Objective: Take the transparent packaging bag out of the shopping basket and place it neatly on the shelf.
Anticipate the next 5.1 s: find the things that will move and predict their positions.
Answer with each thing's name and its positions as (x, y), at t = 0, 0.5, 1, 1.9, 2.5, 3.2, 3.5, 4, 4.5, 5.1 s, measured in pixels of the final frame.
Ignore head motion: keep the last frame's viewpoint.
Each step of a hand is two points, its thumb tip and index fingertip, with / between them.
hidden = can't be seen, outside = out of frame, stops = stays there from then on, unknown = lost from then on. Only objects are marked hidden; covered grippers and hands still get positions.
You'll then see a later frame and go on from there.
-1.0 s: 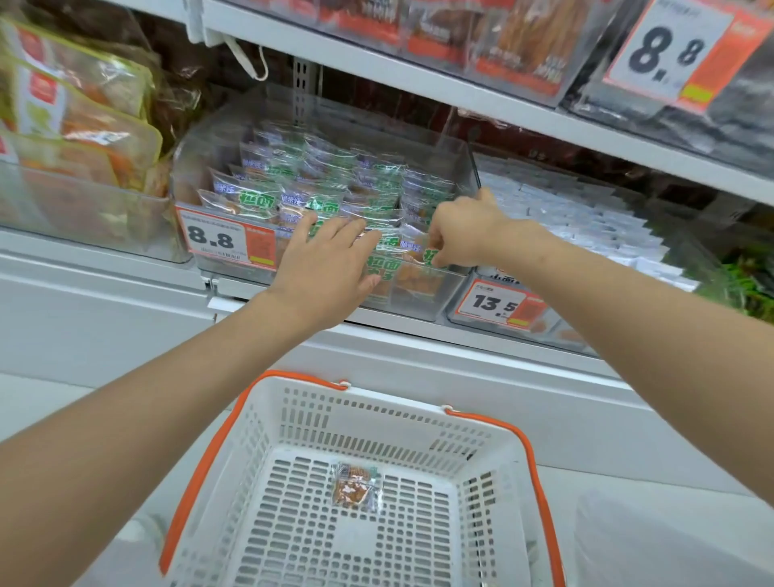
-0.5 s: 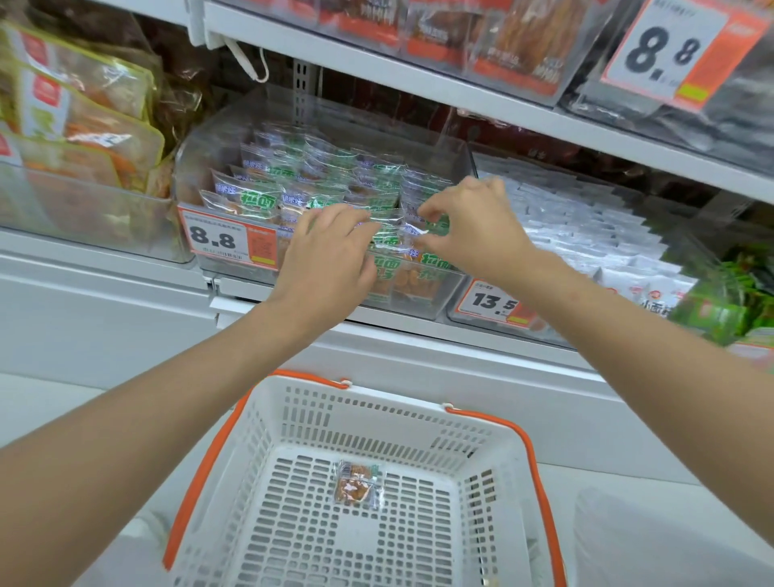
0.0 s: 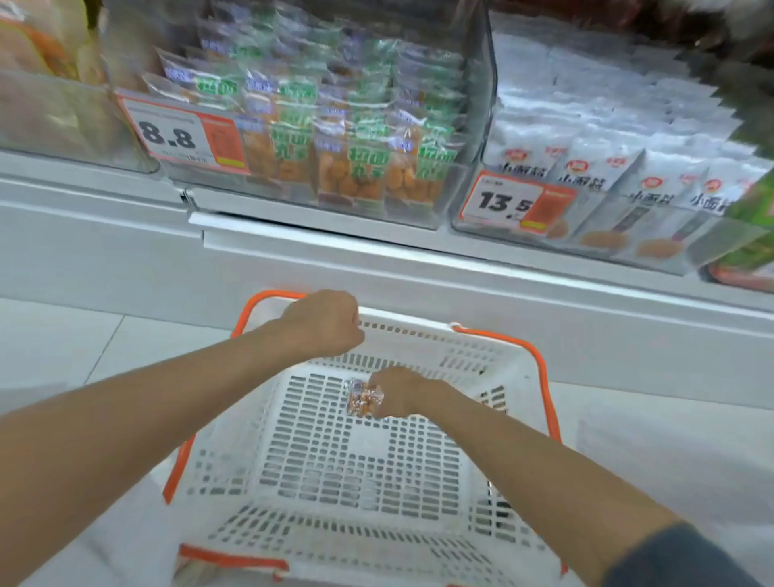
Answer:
small transparent snack bag with green lettering: (364, 398) (377, 412) (402, 397) (477, 186) (439, 108) (421, 140) (422, 152) (418, 137) stops
left hand: (357, 331)/(353, 335) (334, 350)/(331, 359) (383, 391)/(390, 334) (421, 174)/(433, 175) (370, 145)/(373, 126) (370, 158)/(377, 120) (373, 163)/(381, 129) (380, 128)/(388, 114) (368, 141)/(375, 141) (372, 126)/(377, 107)
right hand: (371, 412)/(369, 383) (401, 470)/(375, 423) (399, 356)/(410, 386) (472, 169)/(472, 171) (437, 116)/(459, 113) (428, 155)/(448, 134) (415, 163)/(437, 138) (416, 143)/(416, 134) (435, 153)/(441, 146) (429, 161)/(446, 141)

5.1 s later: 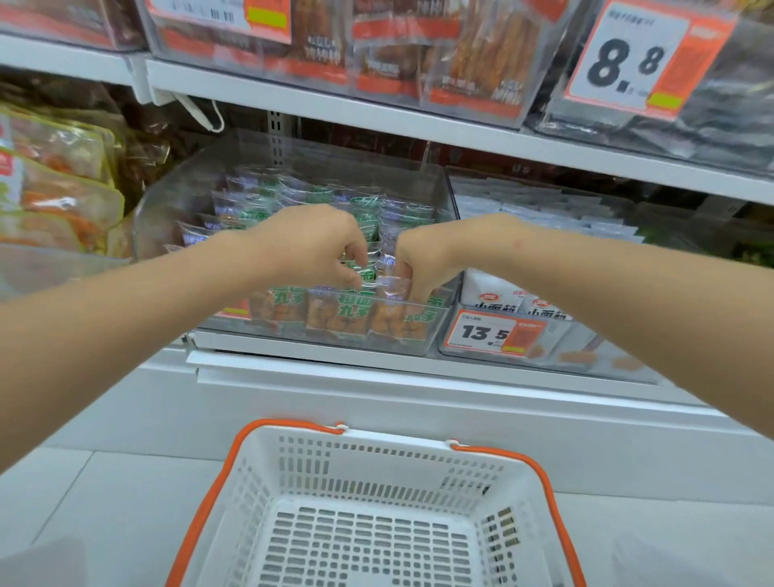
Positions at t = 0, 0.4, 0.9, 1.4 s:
left hand: (363, 278)/(367, 261) (345, 278)/(348, 267) (348, 266)/(345, 265) (345, 278)/(351, 240)
right hand: (414, 302)/(427, 287) (404, 294)/(402, 276) (396, 308)/(401, 305) (389, 315)/(389, 262)

